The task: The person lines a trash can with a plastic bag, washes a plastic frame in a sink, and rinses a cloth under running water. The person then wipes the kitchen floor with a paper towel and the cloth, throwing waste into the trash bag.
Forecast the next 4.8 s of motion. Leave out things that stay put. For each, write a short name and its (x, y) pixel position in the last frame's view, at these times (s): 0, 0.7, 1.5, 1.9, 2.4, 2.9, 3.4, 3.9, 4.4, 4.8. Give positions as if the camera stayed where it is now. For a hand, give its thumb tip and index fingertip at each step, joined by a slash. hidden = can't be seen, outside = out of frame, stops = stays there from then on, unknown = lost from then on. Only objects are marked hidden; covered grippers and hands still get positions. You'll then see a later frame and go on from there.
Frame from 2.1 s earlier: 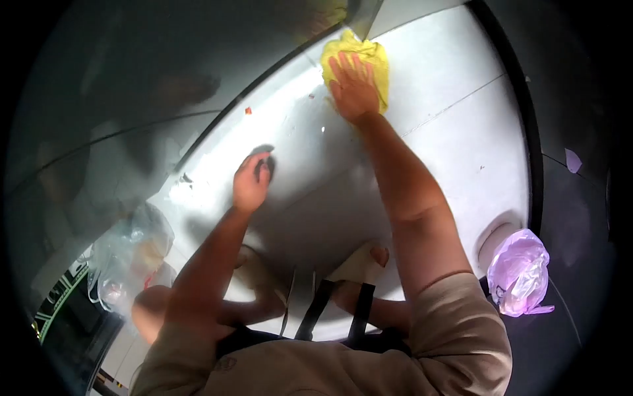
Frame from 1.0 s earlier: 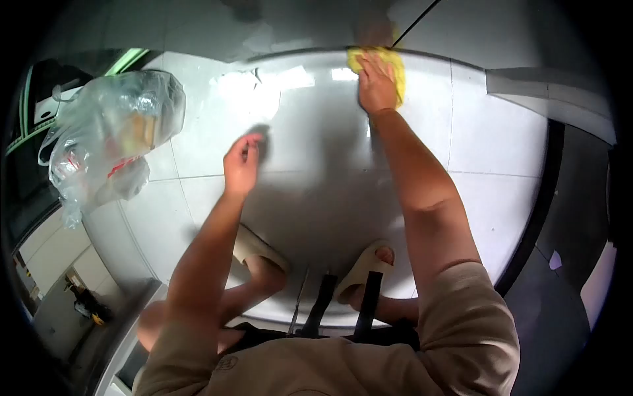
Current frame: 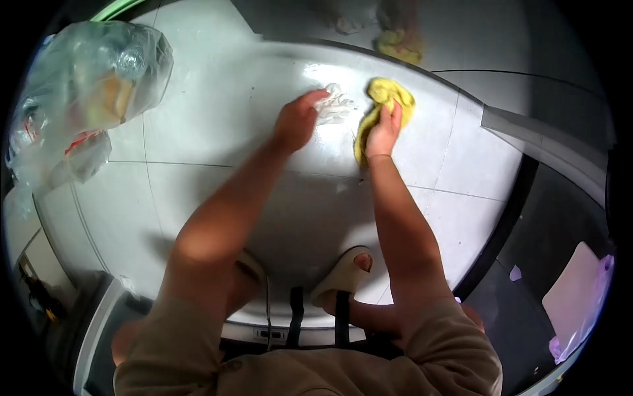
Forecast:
yellow cloth: (386, 107) (303, 66) (304, 98) (375, 74) (468, 143) (435, 129) (432, 192) (438, 237) (447, 208) (420, 249)
left hand: (311, 106)/(321, 95) (201, 162)/(208, 153) (273, 141)/(284, 137) (253, 135)/(264, 131) (295, 137)/(309, 136) (368, 147)/(391, 108) (370, 148)/(395, 103) (364, 144)/(397, 104) (361, 145)/(395, 106) (358, 143)/(391, 103)
right hand: (385, 107)/(387, 96) (296, 99)/(283, 81) (283, 141)/(277, 121) (337, 66)/(347, 51) (453, 140)/(462, 129) (415, 134)/(419, 119) (413, 181)/(431, 177) (431, 231)/(441, 225) (438, 198)/(454, 194) (409, 237)/(425, 234)

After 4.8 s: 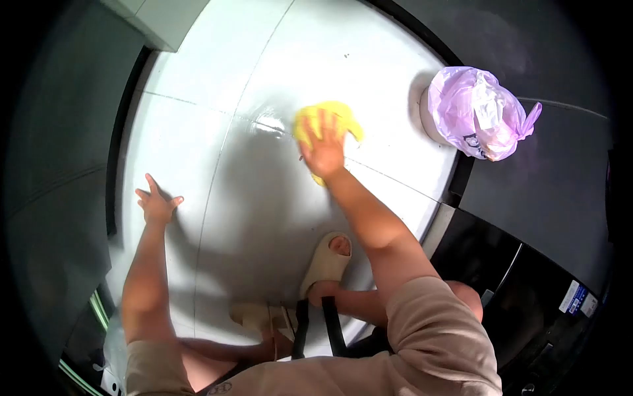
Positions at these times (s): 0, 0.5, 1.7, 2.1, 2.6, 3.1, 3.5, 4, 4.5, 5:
yellow cloth: (326, 127) (389, 73) (318, 139) (317, 167) (504, 134) (522, 111) (543, 115) (520, 122) (550, 143) (578, 183)
crumpled white paper towel: hidden hidden hidden hidden hidden (517, 97) (546, 106) (527, 114) (501, 104) (466, 90)
left hand: (178, 202)/(145, 176) (245, 148)/(227, 99) (275, 140)/(273, 111) (250, 160)/(249, 142) (423, 137)/(425, 120) (498, 107)/(496, 90) (507, 103)/(506, 91) (517, 116)/(520, 106) (489, 90)/(492, 87) (455, 95)/(443, 85)
right hand: (300, 144)/(304, 118) (370, 67)/(386, 58) (287, 159)/(295, 127) (298, 167)/(303, 161) (515, 118)/(516, 123) (513, 123)/(523, 98) (556, 119)/(552, 117) (531, 132)/(529, 131) (561, 148)/(560, 145) (594, 202)/(594, 190)

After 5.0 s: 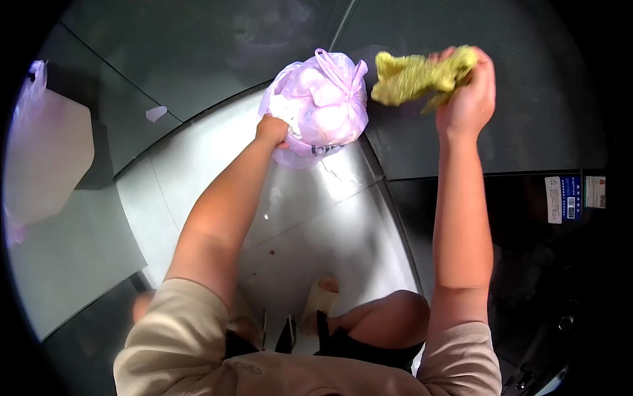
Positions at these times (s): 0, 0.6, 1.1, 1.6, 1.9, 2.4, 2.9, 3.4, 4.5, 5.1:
yellow cloth: (423, 77) (361, 145) (346, 150) (376, 147) (382, 151) (309, 164) (296, 165) (374, 131) (337, 118) (374, 119)
small trash can with purple bag: (315, 111) (312, 108) (243, 136) stops
crumpled white paper towel: (285, 110) (278, 114) (225, 161) stops
flat white paper strip: (283, 142) (283, 142) (283, 142) (283, 142) (427, 142) (301, 118) (267, 139) hidden hidden hidden
left hand: (283, 124)/(275, 121) (279, 121)/(275, 122) (269, 185)/(244, 192) (381, 148)/(375, 143) (385, 156)/(380, 151) (319, 166)/(308, 160) (297, 162)/(288, 158) (355, 131)/(351, 134) (333, 156)/(309, 133) (332, 156)/(308, 130)
right hand: (475, 61)/(459, 47) (351, 109)/(357, 104) (339, 132)/(334, 120) (397, 129)/(394, 128) (413, 161)/(416, 153) (311, 134)/(308, 124) (309, 156)/(303, 150) (395, 118)/(393, 122) (323, 132)/(318, 116) (363, 125)/(369, 111)

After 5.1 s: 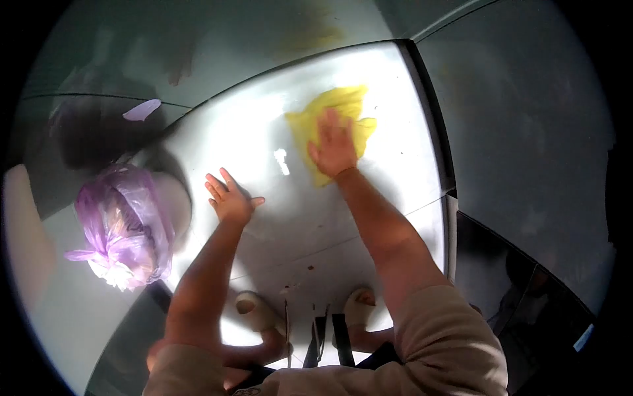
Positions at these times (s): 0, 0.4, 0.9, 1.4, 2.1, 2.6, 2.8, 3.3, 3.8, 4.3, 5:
yellow cloth: (331, 127) (337, 93) (394, 118) (406, 131) (388, 197) (393, 159) (386, 221) (401, 269) (369, 253) (337, 233) (278, 200)
left hand: (261, 201)/(219, 170) (315, 136)/(294, 119) (318, 137)/(299, 116) (319, 137)/(300, 115) (318, 134)/(299, 114) (319, 133)/(299, 112) (320, 134)/(300, 113) (320, 140)/(304, 116) (308, 247)/(301, 227) (269, 271)/(255, 240) (266, 269)/(257, 241)
right hand: (310, 140)/(322, 111) (321, 90)/(328, 62) (379, 128)/(403, 110) (407, 141)/(420, 122) (360, 207)/(378, 187) (371, 155)/(392, 137) (376, 230)/(390, 211) (394, 269)/(412, 260) (361, 264)/(375, 246) (316, 248)/(321, 226) (267, 217)/(260, 199)

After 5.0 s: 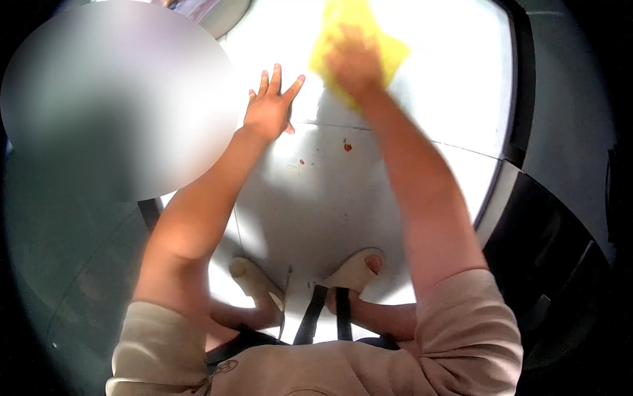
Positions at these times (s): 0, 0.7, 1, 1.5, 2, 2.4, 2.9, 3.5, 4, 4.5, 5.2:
yellow cloth: (354, 49) (254, 142) (203, 101) (219, 159) (220, 126) (429, 132) (411, 229) (461, 228) (431, 165) (404, 113) (420, 88)
left hand: (285, 127)/(298, 84) (215, 207)/(179, 192) (224, 226)/(193, 207) (221, 227)/(189, 206) (216, 218)/(192, 203) (269, 176)/(260, 154) (298, 175)/(289, 150) (285, 173)/(277, 150) (283, 181)/(272, 159) (270, 172)/(258, 148) (268, 173)/(258, 146)
right hand: (331, 59)/(332, 40) (253, 164)/(241, 140) (190, 110)/(179, 89) (219, 170)/(200, 154) (219, 133)/(209, 107) (413, 141)/(433, 125) (401, 234)/(425, 233) (454, 222)/(477, 219) (410, 161)/(428, 145) (386, 108)/(395, 88) (397, 78)/(415, 62)

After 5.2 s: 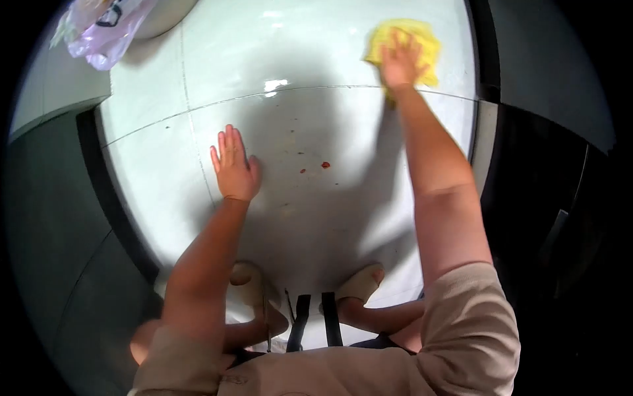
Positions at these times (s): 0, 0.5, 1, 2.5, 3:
yellow cloth: (403, 54) (343, 84) (165, 159) (229, 136) (290, 148)
left hand: (248, 158)/(235, 129) (246, 158)/(232, 130) (201, 235)/(199, 219) (214, 173)/(212, 157) (269, 170)/(272, 152)
right hand: (379, 45)/(395, 30) (318, 85)/(333, 59) (173, 183)/(171, 178) (282, 112)/(257, 105) (332, 138)/(320, 133)

